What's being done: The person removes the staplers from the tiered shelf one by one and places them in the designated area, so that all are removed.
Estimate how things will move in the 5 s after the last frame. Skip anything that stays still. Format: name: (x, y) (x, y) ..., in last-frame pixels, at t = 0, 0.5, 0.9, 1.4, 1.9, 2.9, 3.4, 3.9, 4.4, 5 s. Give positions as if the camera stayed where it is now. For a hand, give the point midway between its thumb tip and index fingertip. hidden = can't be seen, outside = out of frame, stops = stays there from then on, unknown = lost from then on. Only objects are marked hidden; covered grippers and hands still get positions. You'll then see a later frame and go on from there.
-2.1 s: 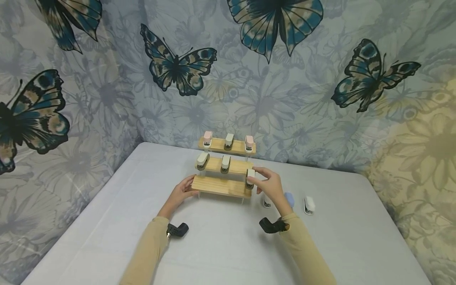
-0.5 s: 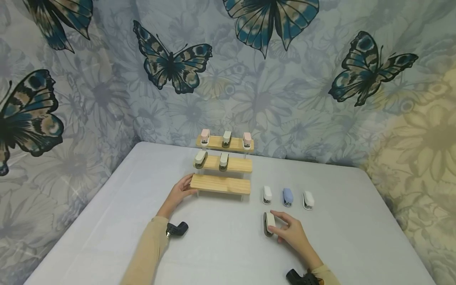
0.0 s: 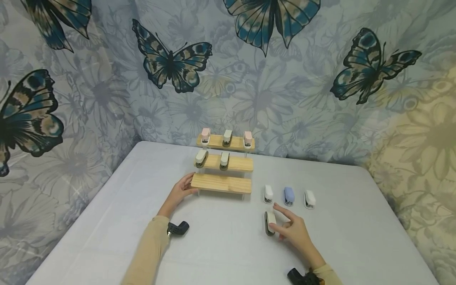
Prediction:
cream and grey stapler: (224, 160) (224, 160) (224, 160) (224, 160) (224, 160) (225, 161) (229, 167) (236, 176) (259, 191) (286, 218)
right hand: (280, 215) (282, 190) (255, 172) (240, 158) (233, 158) (231, 160) (235, 165) (245, 176) (268, 190) (295, 216)

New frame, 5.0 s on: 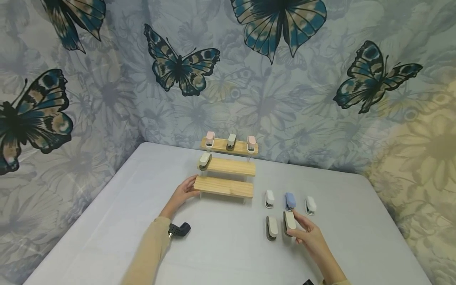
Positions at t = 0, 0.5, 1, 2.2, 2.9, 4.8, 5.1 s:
cream and grey stapler: (289, 222) (292, 232) (295, 233) stops
right hand: (297, 221) (300, 230) (303, 232) (274, 186) (235, 170) unknown

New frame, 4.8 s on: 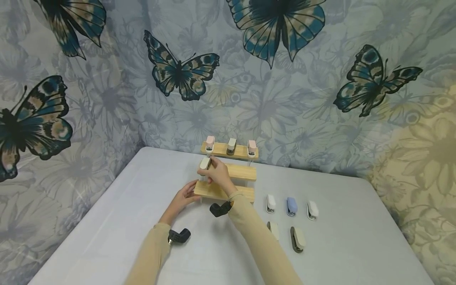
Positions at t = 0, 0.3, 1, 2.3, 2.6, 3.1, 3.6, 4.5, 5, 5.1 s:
cream and grey stapler: hidden hidden (218, 173) (286, 201) (305, 210) (323, 236) (319, 241) (319, 242) (317, 246) (317, 246)

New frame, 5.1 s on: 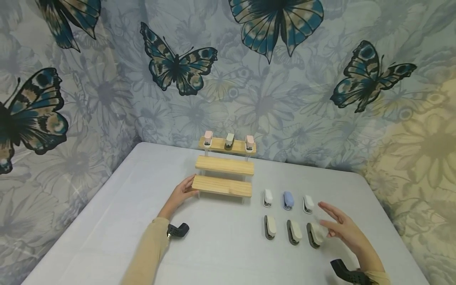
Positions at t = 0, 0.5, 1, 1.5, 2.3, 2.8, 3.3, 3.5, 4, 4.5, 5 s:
pink stapler: (249, 142) (249, 142) (249, 142) (249, 142) (250, 143) (251, 146) (256, 154) (260, 159) (267, 180) (268, 201) (276, 224)
right hand: (327, 213) (289, 175) (266, 150) (258, 144) (258, 142) (260, 146) (266, 154) (270, 160) (276, 180) (277, 201) (284, 224)

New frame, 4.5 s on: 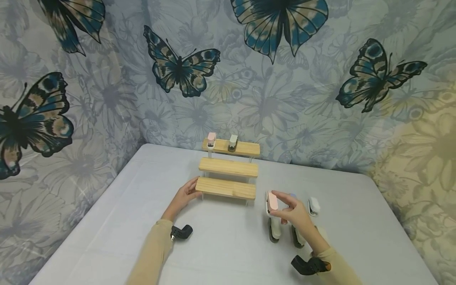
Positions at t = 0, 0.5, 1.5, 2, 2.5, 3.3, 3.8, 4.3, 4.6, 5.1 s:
pink stapler: (271, 203) (280, 227) (279, 264) stops
right hand: (281, 203) (289, 227) (287, 264) (286, 268) (285, 268) (292, 252) (275, 188) (254, 156) (247, 145) (241, 139)

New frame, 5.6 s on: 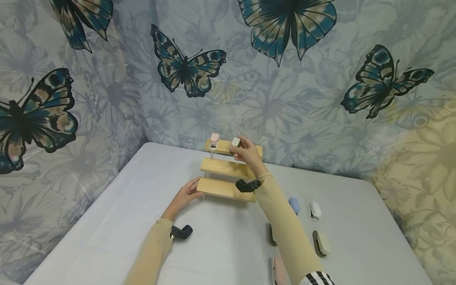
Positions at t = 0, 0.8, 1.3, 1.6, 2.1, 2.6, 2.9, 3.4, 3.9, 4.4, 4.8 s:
cream and grey stapler: (235, 145) (246, 161) (269, 182) (283, 211) (298, 243) (304, 268) stops
right hand: (241, 142) (255, 159) (277, 181) (289, 209) (305, 240) (314, 267) (314, 270) (315, 273) (314, 274) (330, 239) (305, 197)

